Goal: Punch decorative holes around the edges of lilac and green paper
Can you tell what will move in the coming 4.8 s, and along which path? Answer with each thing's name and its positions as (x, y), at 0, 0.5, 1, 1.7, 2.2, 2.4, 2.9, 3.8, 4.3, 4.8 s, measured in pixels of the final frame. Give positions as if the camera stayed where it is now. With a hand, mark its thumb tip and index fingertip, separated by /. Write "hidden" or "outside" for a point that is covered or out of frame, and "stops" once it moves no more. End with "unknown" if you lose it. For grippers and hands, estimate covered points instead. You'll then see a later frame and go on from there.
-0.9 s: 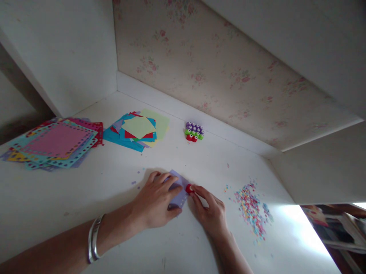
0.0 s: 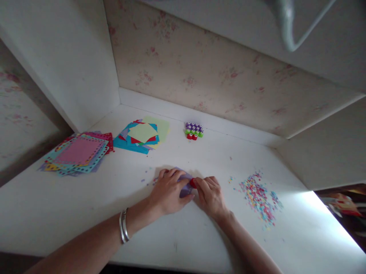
lilac paper square: (184, 183) (185, 184) (185, 183) (185, 181) (179, 175) (176, 174) (175, 173) (179, 178) stops
red craft punch: (193, 183) (200, 185) (213, 180) (254, 184) (251, 183) (251, 183) (251, 183) (248, 184) (231, 162) (229, 162)
red craft punch: (194, 137) (194, 137) (194, 137) (194, 137) (194, 137) (194, 137) (195, 139) (205, 176) stops
left hand: (193, 196)/(192, 184) (188, 198)/(189, 185) (186, 196)/(189, 184) (183, 195)/(188, 185) (179, 184)/(180, 175) (169, 182)/(181, 178) (171, 176)/(170, 166) (171, 178)/(173, 163) (171, 179)/(174, 164) (172, 179)/(174, 171)
right hand: (198, 186)/(193, 185) (198, 187)/(195, 179) (212, 182)/(210, 175) (252, 182)/(251, 175) (203, 148)/(200, 142) (199, 141)/(197, 133) (198, 142)/(193, 137) (252, 179)/(249, 179) (236, 164)/(231, 159) (222, 172)/(217, 164)

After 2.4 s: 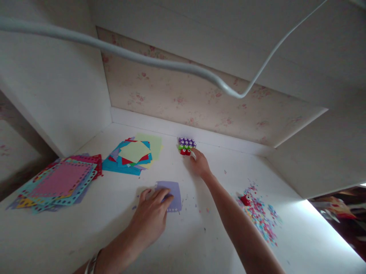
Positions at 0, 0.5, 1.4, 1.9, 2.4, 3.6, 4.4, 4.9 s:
lilac paper square: (170, 196) (168, 194) (173, 200) (173, 199) (175, 201) (176, 191) stops
red craft punch: (245, 200) (245, 200) (244, 199) (225, 177) stops
red craft punch: (188, 153) (189, 154) (200, 196) (200, 196) (200, 196) (192, 201) (189, 205) (184, 208)
left hand: (163, 206)/(175, 200) (165, 199)/(163, 187) (164, 201)/(167, 183) (164, 202)/(167, 184) (166, 201)/(167, 192) (175, 196)/(172, 194) (174, 195)/(172, 193) (175, 202)/(169, 177)
right hand: (192, 157)/(189, 148) (191, 157)/(186, 153) (246, 194)/(244, 194) (230, 178)/(225, 173) (217, 189)/(211, 181) (196, 206)/(193, 201) (193, 211)/(190, 204) (191, 215)/(183, 207)

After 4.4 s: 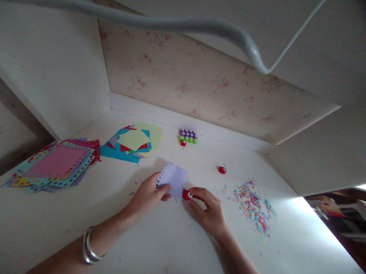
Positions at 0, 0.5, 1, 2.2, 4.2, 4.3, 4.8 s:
red craft punch: (187, 195) (182, 197) (180, 197) (179, 199) (229, 174) (229, 173) (227, 172)
left hand: (172, 184)/(170, 182) (172, 191)/(168, 167) (171, 194)/(174, 186) (171, 195)/(174, 187) (166, 190)/(170, 180) stops
right hand: (190, 200)/(188, 194) (188, 204)/(181, 196) stops

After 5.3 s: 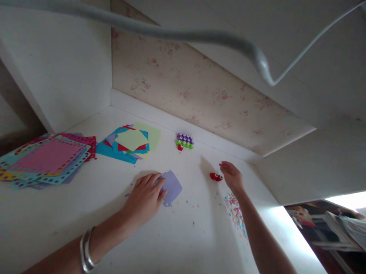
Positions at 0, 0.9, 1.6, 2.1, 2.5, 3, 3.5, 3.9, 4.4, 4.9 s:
red craft punch: (180, 148) (188, 172) (183, 194) (181, 196) (176, 199) (174, 200) (173, 201) (172, 202) (181, 206) (207, 200)
left hand: (163, 190)/(165, 182) (163, 189)/(164, 173) (170, 189)/(166, 173) (169, 189)/(165, 173) (168, 193)/(165, 173) (165, 195)/(167, 171) (165, 194)/(167, 171) (164, 194)/(167, 172) (165, 193)/(168, 176) (164, 194)/(169, 179)
right hand: (219, 167)/(219, 162) (188, 174)/(185, 171) (185, 200)/(183, 193) (183, 202)/(181, 195) (181, 206)/(175, 199) (181, 207)/(175, 199) (181, 208)/(176, 200) (179, 208)/(171, 201) (185, 208)/(182, 200) (211, 203)/(207, 195)

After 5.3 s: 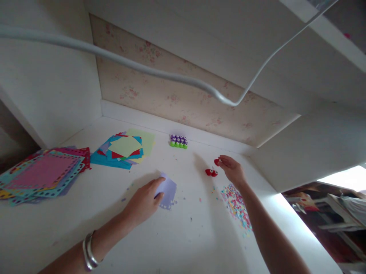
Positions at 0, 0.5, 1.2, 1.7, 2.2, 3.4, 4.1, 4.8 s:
lilac paper square: (166, 192) (166, 191) (166, 192) (166, 192) (167, 193) (164, 183) (164, 185) (165, 189)
red craft punch: (217, 162) (221, 172) (218, 173) (217, 174) hidden (217, 173) stops
green craft punch: (185, 146) (185, 146) (185, 146) (185, 146) (185, 146) (194, 183) (180, 191) (175, 195)
left hand: (160, 192)/(165, 180) (160, 192)/(165, 180) (160, 192)/(165, 180) (160, 193)/(164, 180) (160, 194)/(164, 180) (163, 189)/(160, 185) (164, 189)/(161, 191) (163, 193)/(161, 192)
right hand: (218, 162)/(217, 157) (222, 173)/(219, 169) (220, 171)/(218, 167) (211, 173)/(207, 168) (204, 165)/(200, 161) (192, 187)/(187, 177) (182, 197)/(181, 189) (178, 200)/(175, 193)

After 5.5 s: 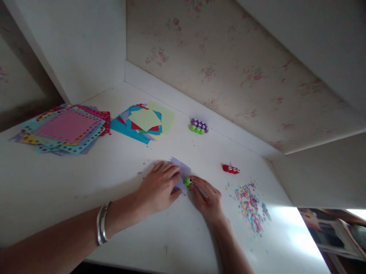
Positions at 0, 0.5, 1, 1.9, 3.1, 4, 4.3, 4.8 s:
green craft punch: (188, 181) (186, 183) (186, 183) (187, 188) (231, 180) (245, 161) (239, 164) (238, 165)
left hand: (181, 190)/(184, 178) (179, 189)/(185, 181) (180, 190)/(184, 182) (181, 190)/(185, 182) (176, 182)/(183, 178) (175, 179)/(183, 177) stops
right hand: (194, 188)/(190, 179) (193, 189)/(190, 181) (193, 190)/(191, 181) (192, 190)/(183, 180) (228, 183)/(226, 177) (244, 162)/(243, 159) (240, 165)/(237, 161) (239, 156)/(233, 152)

